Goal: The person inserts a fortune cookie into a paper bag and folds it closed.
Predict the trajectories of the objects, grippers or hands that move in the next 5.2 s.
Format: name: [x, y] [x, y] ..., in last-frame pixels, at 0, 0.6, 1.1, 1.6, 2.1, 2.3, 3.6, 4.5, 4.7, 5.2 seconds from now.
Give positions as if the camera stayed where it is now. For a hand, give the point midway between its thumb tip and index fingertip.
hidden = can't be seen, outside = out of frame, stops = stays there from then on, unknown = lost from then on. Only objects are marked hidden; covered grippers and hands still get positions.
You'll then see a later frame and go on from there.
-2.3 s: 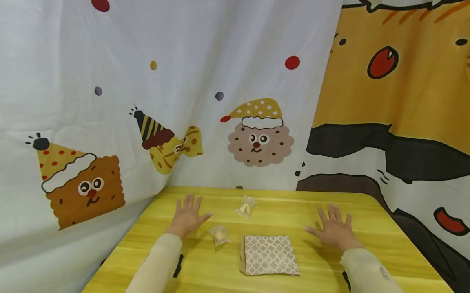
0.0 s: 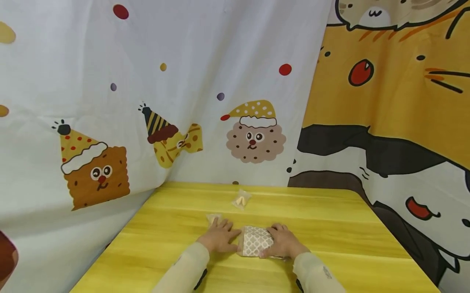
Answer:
wrapped fortune cookie: [214, 220] [214, 220] [214, 220] [214, 220] [214, 222] [214, 220] [236, 238] hidden hidden hidden

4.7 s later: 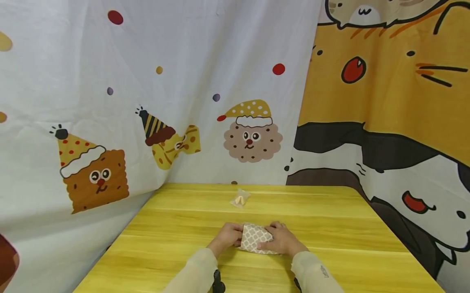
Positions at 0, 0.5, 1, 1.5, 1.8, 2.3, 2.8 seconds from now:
wrapped fortune cookie: [240, 199] [240, 199] [241, 198] [243, 199] [239, 200] [232, 205] [232, 219]

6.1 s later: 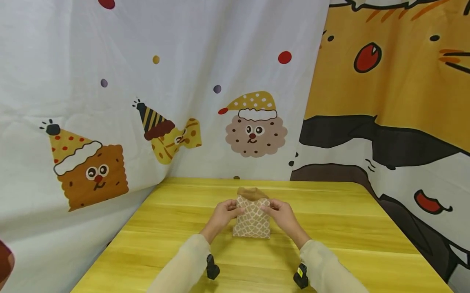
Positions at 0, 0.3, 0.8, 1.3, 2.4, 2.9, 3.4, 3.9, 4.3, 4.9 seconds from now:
patterned paper bag: [252, 216] [253, 214] [254, 216] [256, 223] [260, 228] [258, 227] [263, 226] [257, 228] [253, 224] [256, 224]
left hand: [244, 209] [241, 209] [250, 202] [244, 207] [254, 210] [259, 207] [243, 203] [254, 209] stops
right hand: [265, 210] [269, 208] [265, 205] [268, 206] [267, 200] [258, 207] [264, 206] stops

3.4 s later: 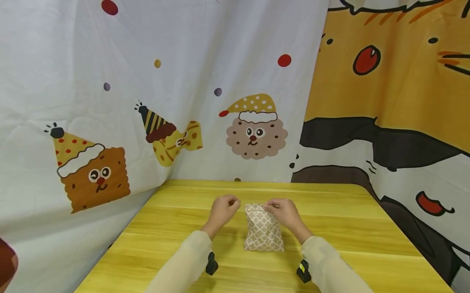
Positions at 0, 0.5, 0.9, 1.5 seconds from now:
patterned paper bag: [264, 228] [257, 230] [254, 226] [256, 226]
left hand: [244, 204] [255, 210] stops

